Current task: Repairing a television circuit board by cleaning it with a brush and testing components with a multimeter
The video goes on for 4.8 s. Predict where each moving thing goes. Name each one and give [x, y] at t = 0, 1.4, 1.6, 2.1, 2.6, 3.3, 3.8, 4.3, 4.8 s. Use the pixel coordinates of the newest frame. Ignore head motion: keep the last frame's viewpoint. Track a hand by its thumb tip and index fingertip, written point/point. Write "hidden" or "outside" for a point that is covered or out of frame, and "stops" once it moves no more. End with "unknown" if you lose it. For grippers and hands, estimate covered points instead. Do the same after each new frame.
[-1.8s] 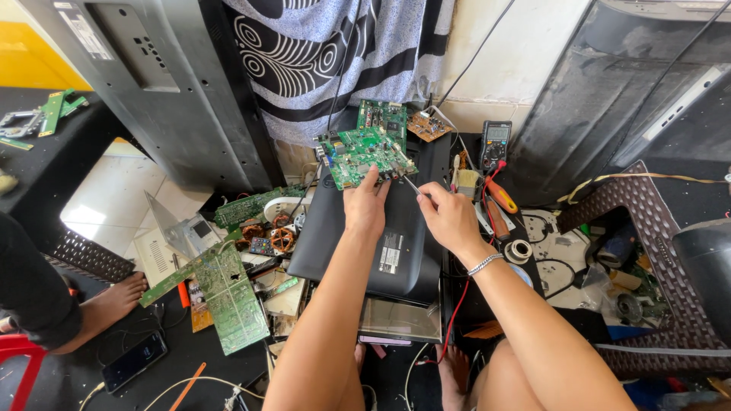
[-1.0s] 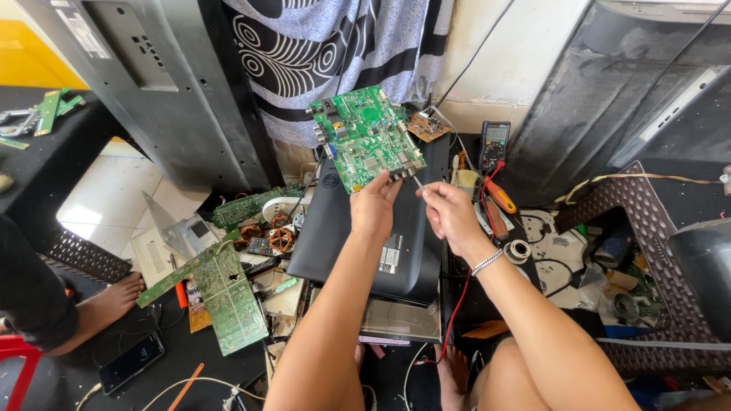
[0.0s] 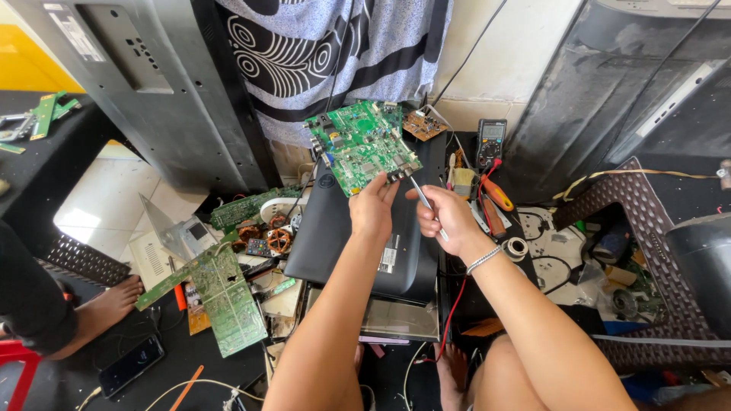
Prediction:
metal tweezers: [425, 202] [424, 203] [413, 192] [416, 185] [416, 186] [429, 192] [429, 190] [420, 189] [423, 187]
right hand: [421, 189]/[407, 193] [418, 191]/[405, 197] [417, 194]/[406, 201] [422, 192]/[412, 200] [422, 193]/[413, 202] [426, 187]/[422, 195] [426, 187]/[421, 195] [421, 197]/[429, 206] [425, 188]/[416, 196]

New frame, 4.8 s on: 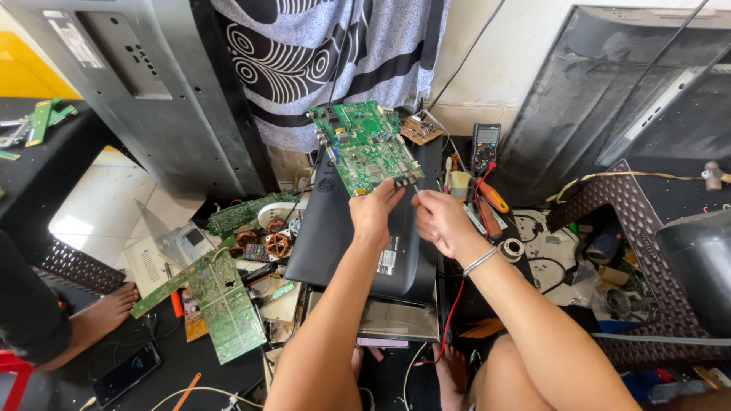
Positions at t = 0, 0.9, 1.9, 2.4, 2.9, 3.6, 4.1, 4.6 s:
green TV circuit board: [364, 146] [371, 137] [371, 152] [372, 150] [373, 151] [392, 162] [390, 165] [386, 165]
metal tweezers: [417, 192] [422, 181] [429, 191] [432, 196] [439, 201] [446, 193] stops
left hand: [391, 177]/[390, 187] [393, 174]/[396, 180] [404, 190]/[394, 188] [381, 193]/[382, 191] [385, 197]/[384, 199] [391, 179]/[397, 179] [396, 180]/[401, 182] [398, 181]/[404, 184]
right hand: [419, 192]/[411, 200] [425, 181]/[416, 189] [429, 201]/[431, 208] [432, 196]/[423, 208] [443, 209]/[440, 221] [449, 204]/[446, 194] [441, 197]/[439, 186] [443, 197]/[442, 186]

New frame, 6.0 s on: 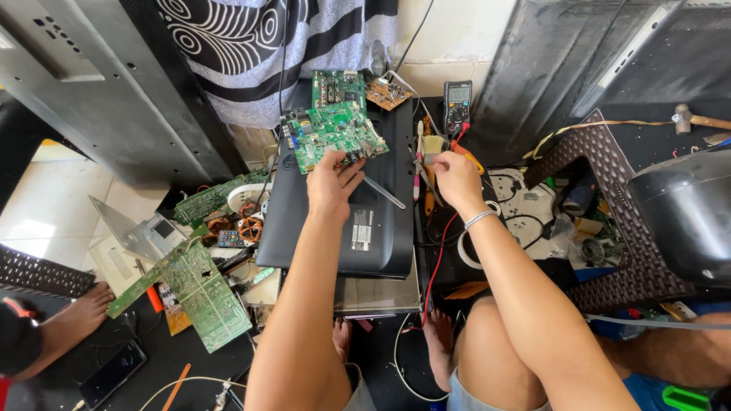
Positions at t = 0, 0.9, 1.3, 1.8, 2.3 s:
green TV circuit board: [333, 137] [333, 112] [343, 115] [333, 143] [330, 148]
metal tweezers: [382, 190] [413, 140] [408, 147] [396, 168] [403, 166]
left hand: [341, 154]/[345, 160] [354, 145]/[349, 160] [358, 146]/[349, 164] [340, 166]/[334, 179] [341, 175]/[308, 193]
right hand: [436, 164]/[431, 159] [423, 157]/[421, 154] [412, 162]/[414, 160] [402, 175]/[410, 178] [443, 186]/[443, 192]

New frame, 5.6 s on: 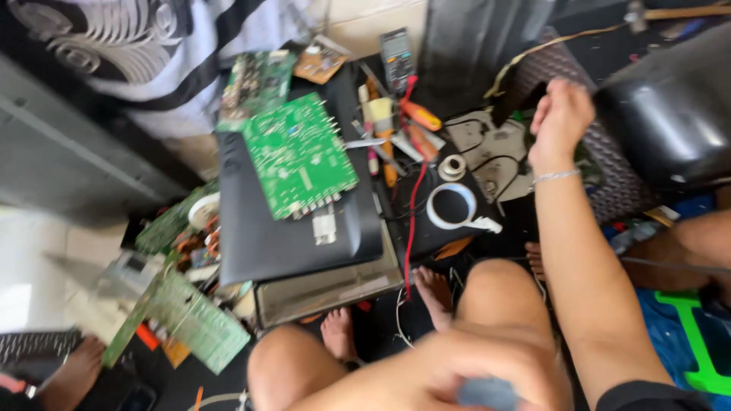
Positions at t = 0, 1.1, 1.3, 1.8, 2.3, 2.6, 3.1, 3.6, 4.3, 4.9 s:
orange soldering iron: hidden hidden hidden [501, 141] [476, 125] [485, 111] [468, 122] [472, 113] [456, 81] [264, 164]
left hand: [500, 398]/[507, 405] [392, 199]/[396, 205] [375, 197]/[378, 204] [275, 207]/[282, 212] [250, 215]/[256, 218] [264, 222]/[268, 224] [299, 221]/[302, 224] [312, 220]/[317, 220] [357, 220]/[358, 205] [337, 237]/[342, 238]
right hand: [552, 91]/[547, 94] [452, 189]/[448, 181] [463, 193]/[460, 180] [497, 161]/[499, 150] [469, 164]/[472, 140] [477, 140]/[480, 126] [465, 156]/[466, 135] [468, 154]/[469, 130] [443, 159]/[453, 123] [306, 224]/[293, 197]

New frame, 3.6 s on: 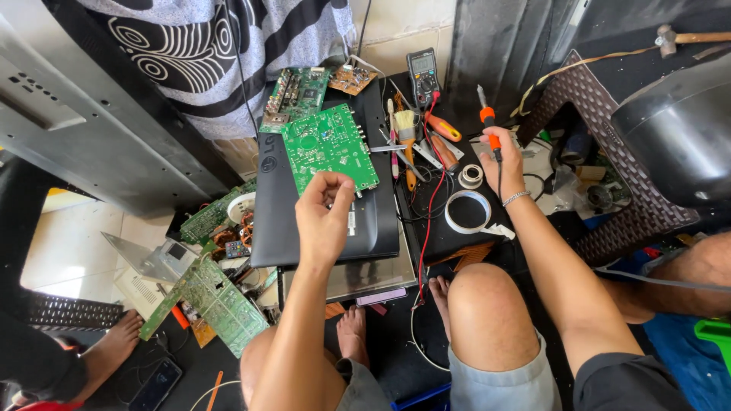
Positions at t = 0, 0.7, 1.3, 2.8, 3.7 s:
orange soldering iron: [488, 119] [464, 82] [319, 132] [374, 170] [375, 171]
left hand: [347, 185]/[351, 185] [381, 186]/[383, 176] [365, 198]/[368, 200] [308, 213]/[309, 217] [311, 206]/[311, 214]
right hand: [483, 155]/[485, 133] [453, 145]/[461, 114] [344, 179]/[337, 156] [400, 152]/[387, 155] [402, 153]/[390, 159]

